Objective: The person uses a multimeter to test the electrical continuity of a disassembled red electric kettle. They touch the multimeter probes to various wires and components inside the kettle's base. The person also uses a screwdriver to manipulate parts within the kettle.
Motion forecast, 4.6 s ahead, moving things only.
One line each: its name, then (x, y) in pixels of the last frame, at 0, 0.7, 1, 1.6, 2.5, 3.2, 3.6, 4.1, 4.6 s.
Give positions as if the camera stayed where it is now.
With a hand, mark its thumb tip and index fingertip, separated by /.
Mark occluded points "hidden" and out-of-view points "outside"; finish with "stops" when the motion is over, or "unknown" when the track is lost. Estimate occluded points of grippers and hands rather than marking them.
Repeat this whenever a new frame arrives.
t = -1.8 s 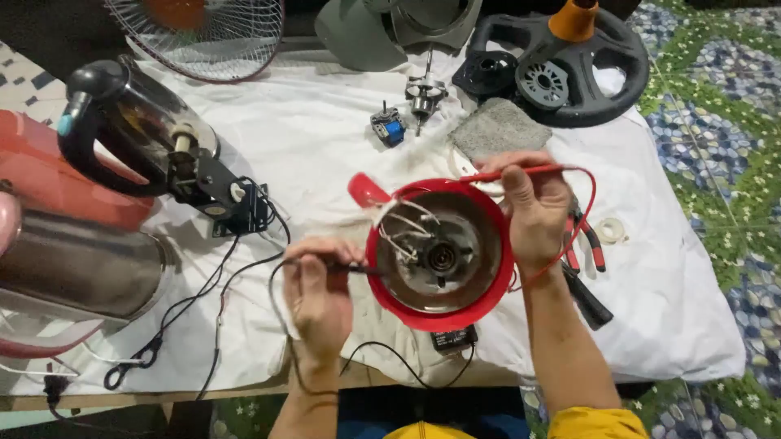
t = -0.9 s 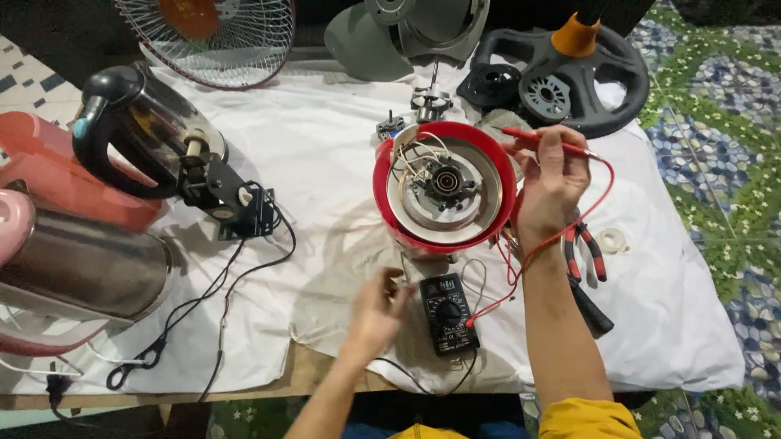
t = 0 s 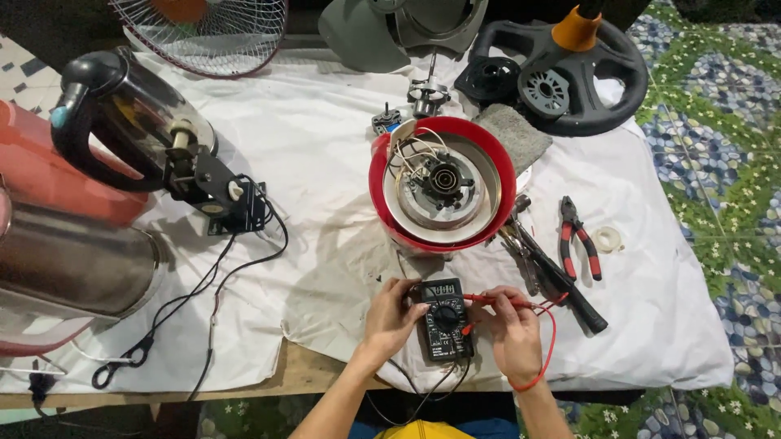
black multimeter probe: (412, 294) (366, 176) (386, 155) (392, 135) (384, 148) (383, 149) (385, 149) (384, 151) (377, 155)
red multimeter probe: (498, 300) (535, 175) (512, 165) (494, 140) (489, 143) (511, 166) (470, 188) (491, 182) (474, 180)
left hand: (431, 304)/(418, 281) (338, 170)/(362, 165) (365, 152)/(383, 148) (366, 126)/(387, 131) (364, 139)/(375, 140) (361, 138)/(373, 141) (361, 140)/(371, 140) (364, 141)/(378, 144) (353, 140)/(370, 148)
right hand: (501, 297)/(492, 295) (535, 170)/(528, 166) (507, 161)/(502, 158) (505, 132)/(492, 135) (490, 139)/(483, 139) (515, 166)/(516, 159) (459, 193)/(460, 187) (483, 181)/(479, 178) (461, 181)/(458, 180)

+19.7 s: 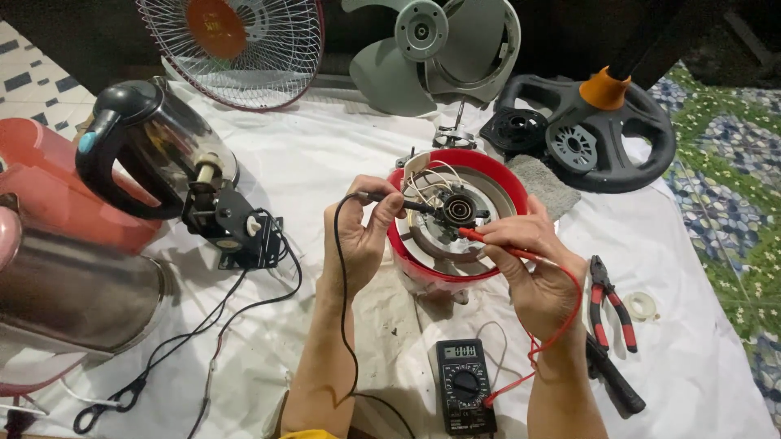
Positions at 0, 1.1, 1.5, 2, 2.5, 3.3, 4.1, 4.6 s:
black multimeter probe: (409, 204) (418, 193) (421, 194) (415, 201) (420, 207) (414, 219) (409, 254) (385, 309)
red multimeter probe: (498, 243) (502, 242) (502, 242) (505, 244) (502, 249) (507, 251) (600, 304) (535, 331)
left hand: (395, 196)/(397, 200) (402, 193)/(403, 193) (413, 195)/(414, 196) (400, 196)/(400, 198) (406, 200)/(405, 201) (411, 207)/(410, 209) (376, 232)/(383, 232) (365, 313)/(376, 303)
right hand: (487, 245)/(486, 244) (493, 243)/(488, 241) (491, 245)/(487, 242) (498, 244)/(494, 244) (494, 249)/(494, 249) (493, 246)/(488, 245) (576, 290)/(569, 284) (491, 363)/(505, 314)

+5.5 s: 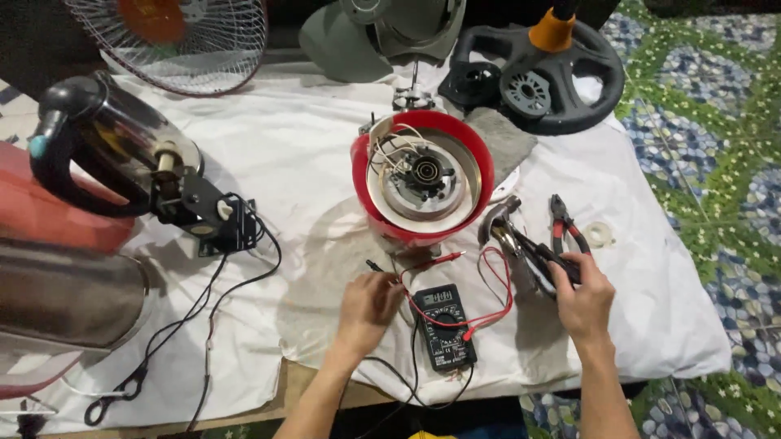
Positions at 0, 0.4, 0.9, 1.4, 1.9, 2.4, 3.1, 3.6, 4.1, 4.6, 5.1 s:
black-handled screwdriver: (549, 256) (600, 214) (514, 126) (501, 130) (487, 130) (482, 123) (477, 126) (482, 128) (478, 129) (493, 138) (472, 157)
left hand: (405, 288)/(399, 279) (426, 282)/(434, 269) (330, 174)/(331, 167) (363, 147)/(365, 122) (362, 148)/(373, 127) (361, 148)/(372, 129) stops
right hand: (550, 261)/(562, 255) (614, 218)/(622, 207) (537, 109)/(524, 112) (523, 108)/(512, 113) (489, 113)/(492, 110) (486, 103)/(484, 91) (495, 109)/(486, 90) (501, 112)/(491, 97) (488, 112)/(493, 97) (501, 130)/(518, 113) (475, 143)/(488, 134)

